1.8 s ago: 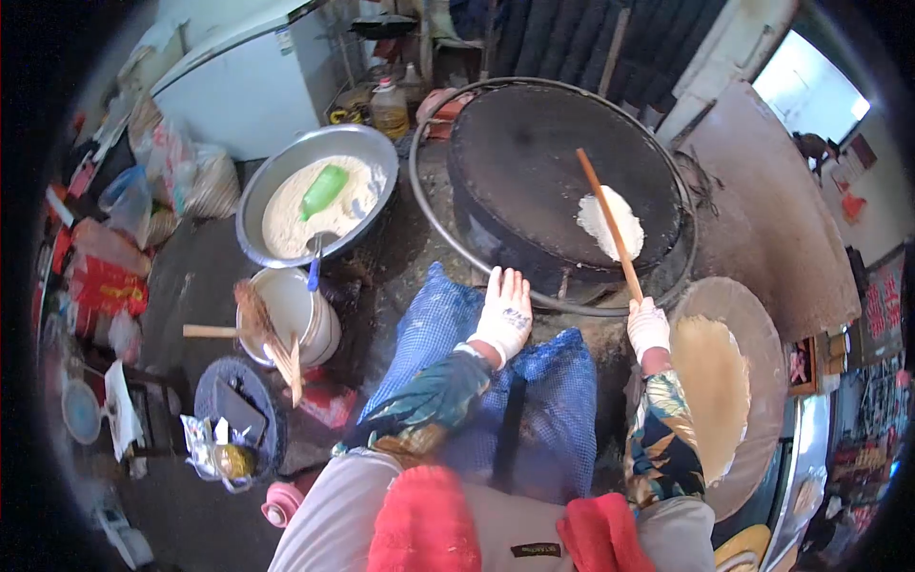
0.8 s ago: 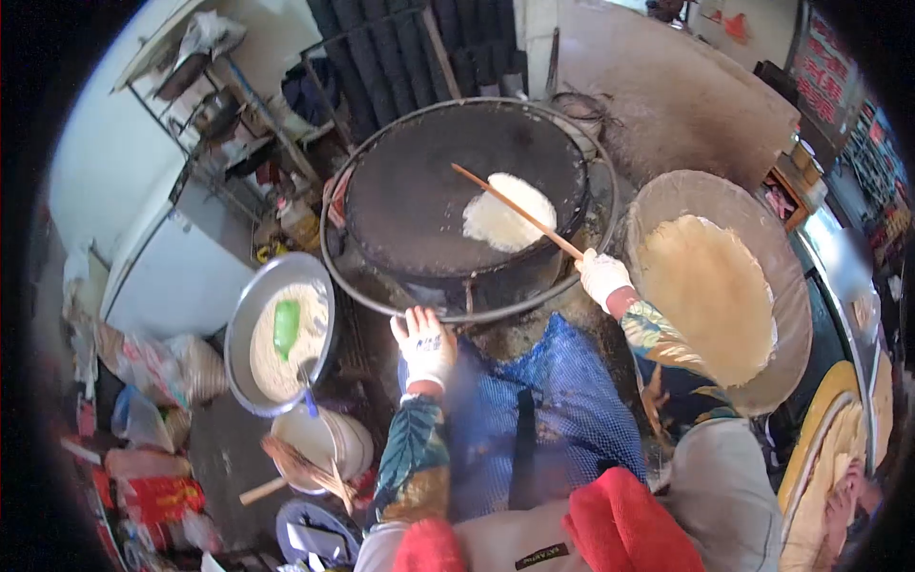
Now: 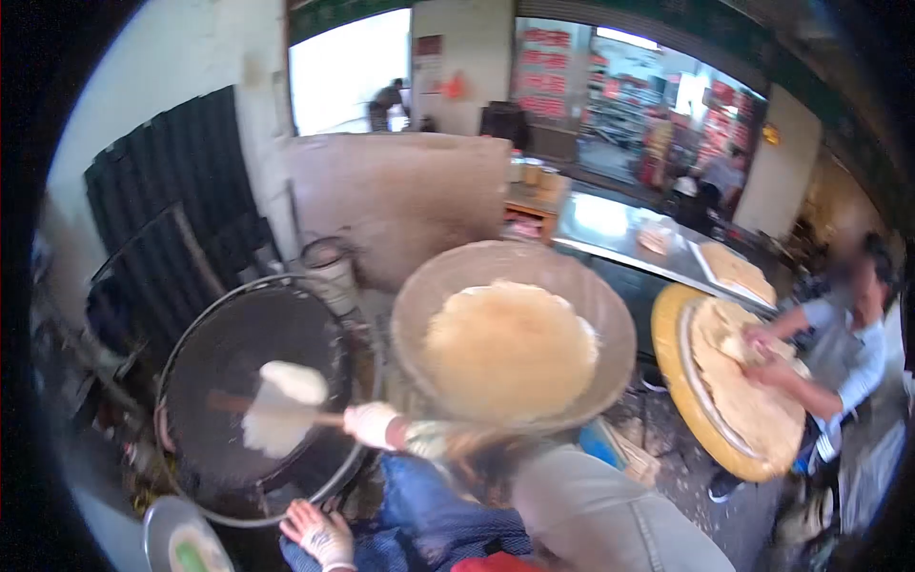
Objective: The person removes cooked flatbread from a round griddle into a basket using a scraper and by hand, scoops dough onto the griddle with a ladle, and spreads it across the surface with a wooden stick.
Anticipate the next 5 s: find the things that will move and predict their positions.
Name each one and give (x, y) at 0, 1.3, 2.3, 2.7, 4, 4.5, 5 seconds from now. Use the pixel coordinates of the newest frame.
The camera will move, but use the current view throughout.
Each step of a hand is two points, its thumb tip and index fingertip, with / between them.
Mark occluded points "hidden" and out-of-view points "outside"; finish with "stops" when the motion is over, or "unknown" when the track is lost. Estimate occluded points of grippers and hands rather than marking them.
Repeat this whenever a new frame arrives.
long wooden stick: (277, 410) (294, 377) (290, 373) (296, 394) (301, 372) (300, 382) (288, 394)
round black griddle with metal ring: (257, 386) (229, 422) (229, 406) (238, 397) (247, 389) (233, 406) (230, 421)
pale dough: (289, 389) (289, 373) (290, 368) (291, 376) (298, 369) (294, 373) (291, 375)
left hand: (330, 514)/(306, 505) (258, 529)/(242, 522) (300, 520)/(274, 511) (281, 527)/(255, 518) (280, 530)/(257, 517) (327, 516)/(295, 502) (296, 523)/(271, 514)
right hand: (354, 426)/(356, 424) (357, 395)/(369, 388) (356, 396)/(367, 389) (369, 410)/(380, 401) (368, 394)/(377, 386) (370, 401)/(382, 393) (364, 403)/(375, 396)

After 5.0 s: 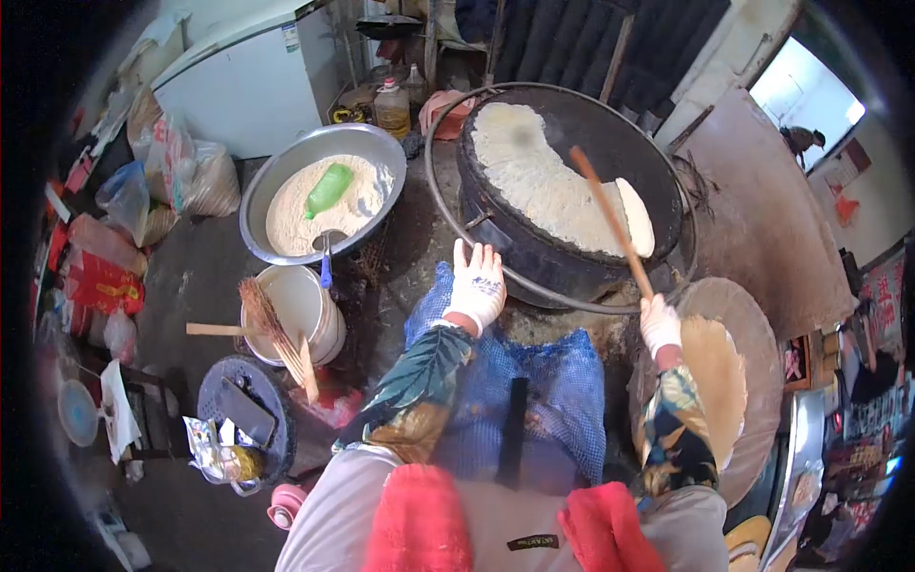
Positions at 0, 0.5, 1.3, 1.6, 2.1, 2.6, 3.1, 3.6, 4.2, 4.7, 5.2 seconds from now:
long wooden stick: (613, 222) (639, 227) (610, 222) (616, 225) (598, 225) (637, 226) (639, 228) (621, 228) (602, 224) (632, 223) (626, 220)
round black griddle with metal ring: (569, 176) (571, 176) (586, 174) (584, 173) (580, 172) (590, 178) (588, 174) (587, 175) (581, 174) (562, 177) (569, 177)
left hand: (497, 280)/(492, 251) (463, 241)/(461, 226) (511, 295)/(507, 263) (490, 274)/(484, 245) (522, 305)/(518, 269) (496, 280)/(492, 251) (470, 254)/(466, 227) (540, 317)/(540, 282) (503, 286)/(495, 257) (490, 257)/(483, 228) (541, 315)/(542, 276)

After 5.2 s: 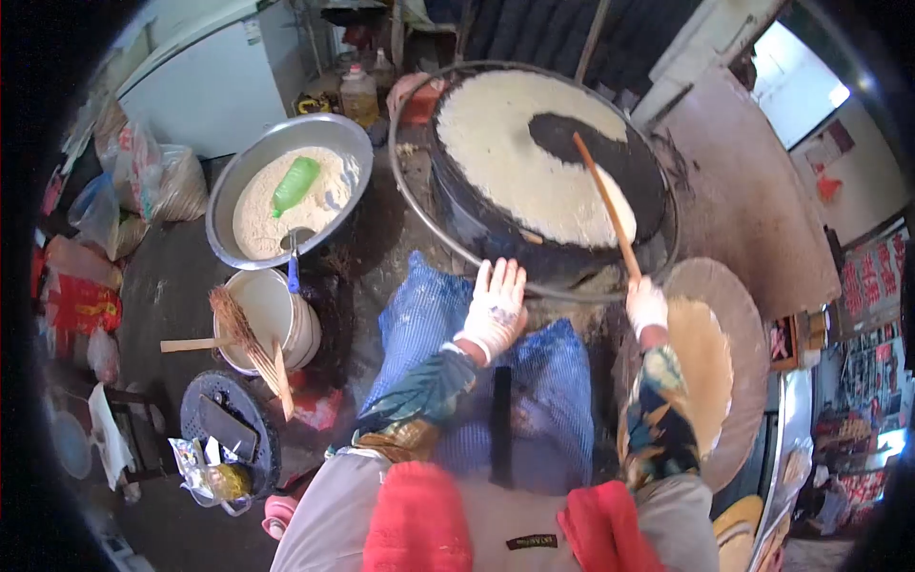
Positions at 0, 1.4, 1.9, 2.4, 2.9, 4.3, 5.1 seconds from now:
long wooden stick: (608, 204) (592, 211) (631, 211) (615, 210) (597, 209) (601, 204) (572, 255)
round black griddle with metal ring: (548, 162) (578, 165) (578, 165) (574, 159) (561, 160) (550, 166) (573, 165)
pale dough: (615, 206) (621, 207) (636, 211) (621, 209) (611, 208) (614, 210) (602, 216)
left hand: (521, 309)/(521, 269) (487, 282)/(478, 250) (451, 256)/(444, 225) (524, 316)/(520, 275) (486, 284)/(477, 252) (472, 271)/(465, 244) (482, 281)/(484, 258)
right hand: (631, 280)/(640, 285) (626, 292)/(632, 297) (644, 284)/(649, 291) (636, 286)/(642, 292) (631, 289)/(637, 295) (625, 287)/(632, 294) (617, 351)/(628, 349)

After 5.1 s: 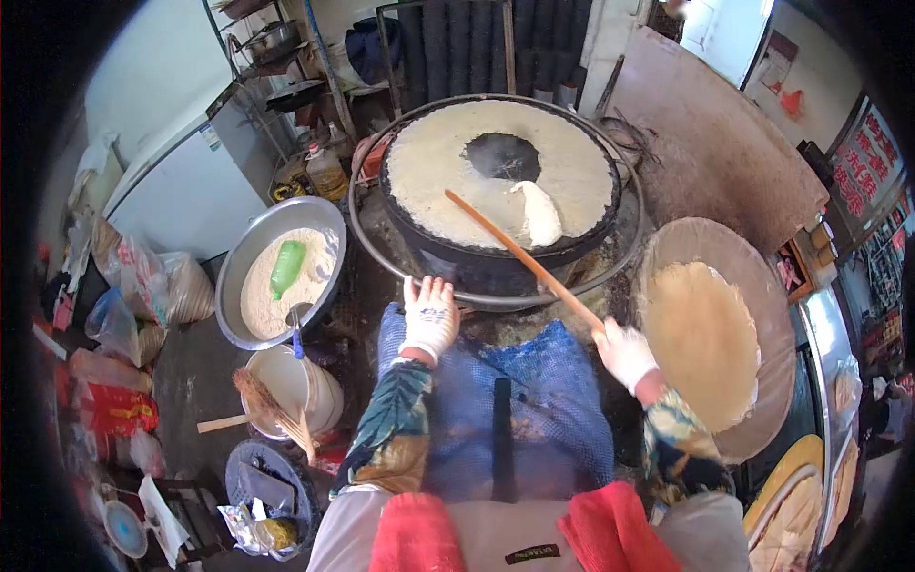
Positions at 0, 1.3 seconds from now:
long wooden stick: (525, 259) (537, 206)
pale dough: (540, 213) (517, 182)
left hand: (451, 307)/(447, 286) (388, 276)/(381, 256)
right hand: (597, 335)/(608, 330) (599, 263)/(610, 268)

